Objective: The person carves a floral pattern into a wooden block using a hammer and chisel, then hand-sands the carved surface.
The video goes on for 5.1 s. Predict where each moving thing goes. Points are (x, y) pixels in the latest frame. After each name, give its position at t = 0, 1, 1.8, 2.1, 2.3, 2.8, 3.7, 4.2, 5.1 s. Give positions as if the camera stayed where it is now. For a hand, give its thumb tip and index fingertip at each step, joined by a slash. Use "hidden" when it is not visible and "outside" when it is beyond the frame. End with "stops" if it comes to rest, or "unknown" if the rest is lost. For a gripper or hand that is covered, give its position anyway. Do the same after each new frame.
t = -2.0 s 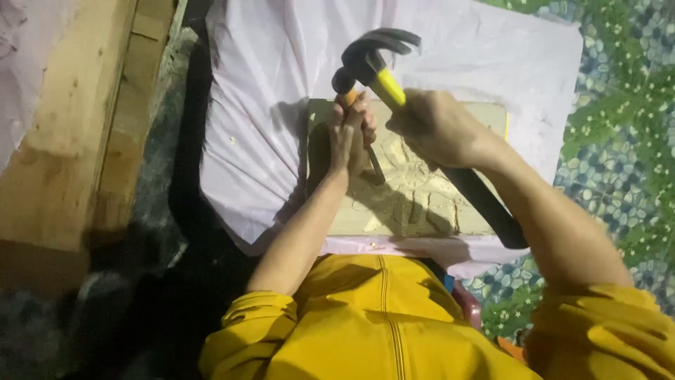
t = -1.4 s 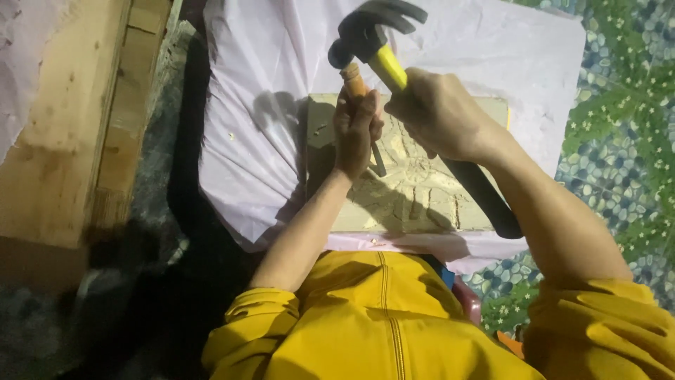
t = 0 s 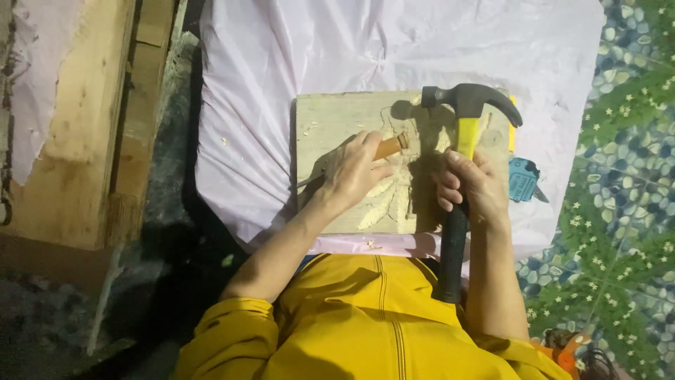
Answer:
claw hammer with yellow and black handle: (461, 179) (460, 182) (458, 181) (458, 189) (457, 191) (459, 194) (457, 187) (460, 184) (547, 224)
chisel with wooden handle: (356, 160) (354, 166) (354, 166) (358, 166) (351, 167) (345, 179) (326, 176) (324, 168) (451, 168)
left hand: (396, 173)/(382, 148) (383, 173)/(380, 155) (378, 176)/(377, 156) (380, 176)/(379, 153) (376, 183)/(375, 159) (371, 190)/(378, 171) (355, 174)/(348, 167) (342, 172)/(346, 156) (483, 177)/(488, 150)
right hand: (449, 153)/(445, 156) (445, 155)/(441, 158) (444, 155)/(441, 158) (445, 154)/(443, 155) (443, 154)/(443, 155) (447, 155)/(448, 158) (443, 157)/(444, 159) (446, 157)/(445, 156) (555, 194)/(544, 195)

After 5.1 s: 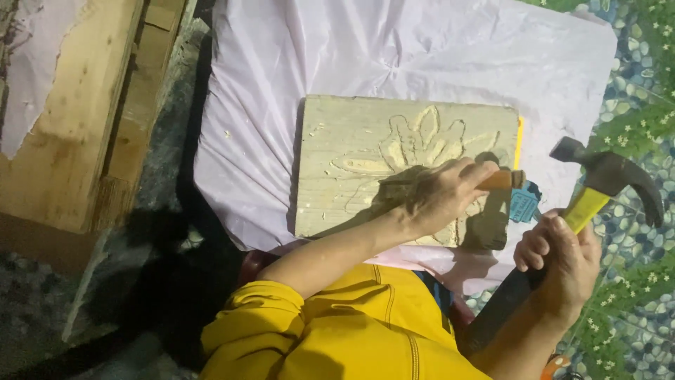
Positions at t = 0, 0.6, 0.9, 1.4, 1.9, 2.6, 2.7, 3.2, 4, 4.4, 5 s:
claw hammer with yellow and black handle: (548, 249) (529, 236) (525, 235) (538, 240) (533, 233) (538, 228) (529, 224) (529, 211) (532, 220) (528, 214) (497, 226)
chisel with wooden handle: (456, 183) (439, 169) (431, 170) (451, 181) (450, 172) (448, 162) (447, 162) (435, 159) (443, 161) (437, 160) (422, 171)
left hand: (487, 195)/(495, 169) (472, 176)/(469, 152) (466, 175)/(462, 155) (483, 195)/(498, 153) (477, 176)/(483, 151) (480, 166)/(482, 140) (479, 165)/(480, 139) (457, 157)/(461, 136) (476, 162)/(472, 141) (470, 162)/(467, 139) (462, 173)/(456, 160)
right hand: (558, 220)/(548, 219) (534, 212)/(524, 214) (524, 215)/(516, 215) (537, 218)/(529, 219) (531, 209)/(529, 214) (536, 202)/(530, 207) (526, 198)/(526, 205) (527, 187)/(528, 200) (526, 195)/(527, 204) (522, 191)/(521, 196) (487, 199)/(486, 203)

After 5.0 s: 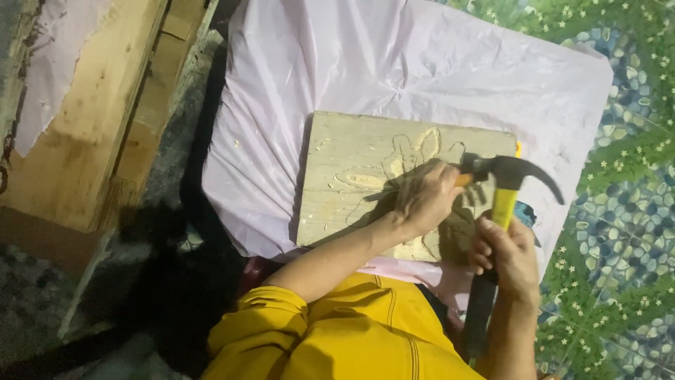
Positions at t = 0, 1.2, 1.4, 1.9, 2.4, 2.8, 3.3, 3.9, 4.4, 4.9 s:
claw hammer with yellow and black handle: (494, 245) (529, 253) (533, 254) (528, 252) (503, 246) (535, 250) (504, 247) (536, 255) (510, 249) (523, 220)
chisel with wooden handle: (424, 187) (440, 191) (442, 190) (433, 189) (428, 191) (393, 144) (339, 194) (286, 190) (284, 173) (313, 112)
wooden block with carved flower: (406, 187) (406, 187) (406, 187) (406, 187) (406, 187) (406, 187) (406, 187) (401, 191) (395, 190) (423, 148)
left hand: (462, 191)/(457, 178) (475, 203)/(478, 178) (477, 201)/(478, 175) (467, 194)/(467, 174) (466, 190)/(460, 176) (427, 137)/(423, 120) (367, 203)/(362, 182) (314, 180)/(296, 164) (318, 171)/(300, 166) (345, 111)/(336, 100)
right hand: (485, 218)/(484, 222) (522, 229)/(519, 240) (526, 230)/(526, 241) (524, 227)/(518, 228) (494, 225)/(489, 227) (526, 228)/(526, 232) (493, 224)/(488, 223) (525, 232)/(533, 218) (503, 219)/(503, 210) (523, 195)/(524, 191)

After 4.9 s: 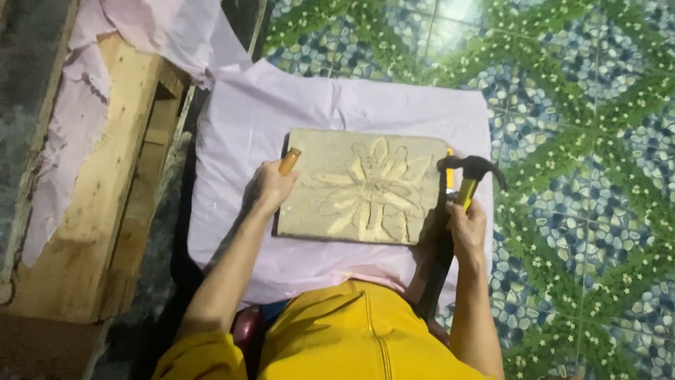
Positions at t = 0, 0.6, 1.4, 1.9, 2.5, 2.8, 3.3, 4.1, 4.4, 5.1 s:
claw hammer with yellow and black handle: (456, 224) (438, 227) (418, 219) (430, 225) (451, 233) (454, 234) (453, 231) (442, 229) stops
chisel with wooden handle: (273, 179) (314, 194) (322, 196) (302, 180) (271, 217) (308, 211) (283, 206) (363, 142) (364, 141) (326, 144)
left hand: (298, 173)/(290, 166) (339, 190)/(333, 182) (342, 196)/(343, 183) (321, 176)/(320, 174) (297, 212)/(290, 209) (332, 215)/(338, 191) (305, 199)/(297, 190) (384, 130)/(381, 128) (381, 131)/(382, 127) (350, 139)/(343, 124)
right hand: (448, 204)/(450, 201) (425, 215)/(422, 200) (405, 205)/(400, 199) (422, 214)/(421, 210) (455, 225)/(455, 220) (461, 225)/(461, 221) (458, 224)/(459, 220) (445, 220)/(448, 215) stops

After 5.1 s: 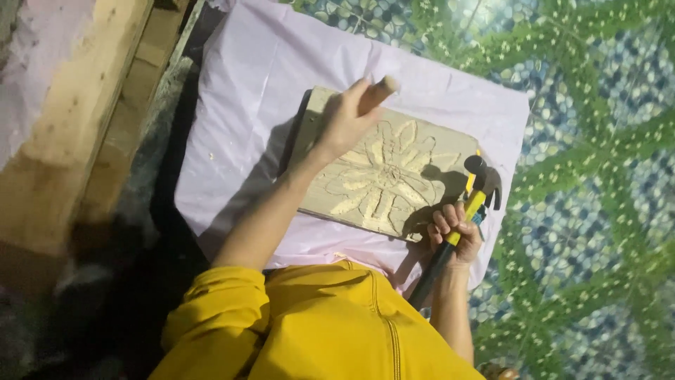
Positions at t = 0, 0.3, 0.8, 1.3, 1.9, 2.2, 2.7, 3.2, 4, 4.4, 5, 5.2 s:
claw hammer with yellow and black handle: (457, 232) (465, 238) (473, 241) (472, 241) (473, 240) (470, 242) (467, 238) (467, 239) (443, 232) (390, 234) (419, 248) (419, 247)
chisel with wooden handle: (354, 114) (310, 151) (312, 172) (308, 174) (306, 192) (294, 211) (294, 177) (323, 165) (275, 169) (273, 177) (287, 178) (321, 176)
left hand: (384, 115)/(379, 95) (345, 151)/(341, 143) (348, 175)/(341, 163) (344, 175)/(341, 163) (351, 197)/(356, 173) (334, 212)/(334, 204) (327, 175)/(322, 173) (359, 173)/(353, 160) (302, 158)/(294, 149) (299, 164)/(285, 154) (309, 171)/(305, 158) (346, 182)/(352, 170)
right hand: (459, 226)/(462, 222) (470, 228)/(472, 223) (479, 236)/(481, 231) (477, 234)/(479, 228) (477, 233)/(479, 227) (476, 233)/(477, 228) (475, 232)/(477, 226) (472, 231)/(475, 225) (440, 207)/(435, 206) (374, 209)/(373, 216) (412, 219)/(407, 218) (414, 221)/(408, 218)

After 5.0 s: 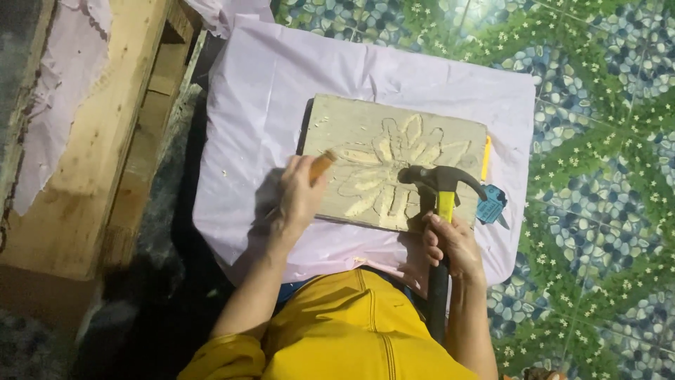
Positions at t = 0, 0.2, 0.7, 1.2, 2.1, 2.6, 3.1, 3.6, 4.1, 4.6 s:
claw hammer with yellow and black handle: (442, 243) (442, 242) (450, 242) (483, 113) (470, 107) stops
chisel with wooden handle: (302, 187) (334, 182) (290, 179) (280, 153) (289, 158) stops
blue piece of sandpaper: (490, 205) (490, 205) (490, 205) (490, 205) (511, 201) (414, 196) (405, 190) (364, 183) (374, 173) (364, 172)
left hand: (323, 176)/(318, 163) (360, 184)/(365, 172) (327, 176)/(325, 166) (298, 142)/(293, 119) (317, 144)/(307, 127) (399, 189)/(397, 193) (329, 156)/(330, 161) (322, 149)/(322, 155) stops
right hand: (432, 214)/(426, 214) (433, 215)/(427, 214) (440, 214)/(436, 215) (436, 104)/(462, 103) (507, 194)/(511, 194) (413, 203)/(450, 176) (409, 199)/(403, 176) (371, 191)/(363, 174) (389, 185)/(385, 178) (375, 186)/(373, 179)

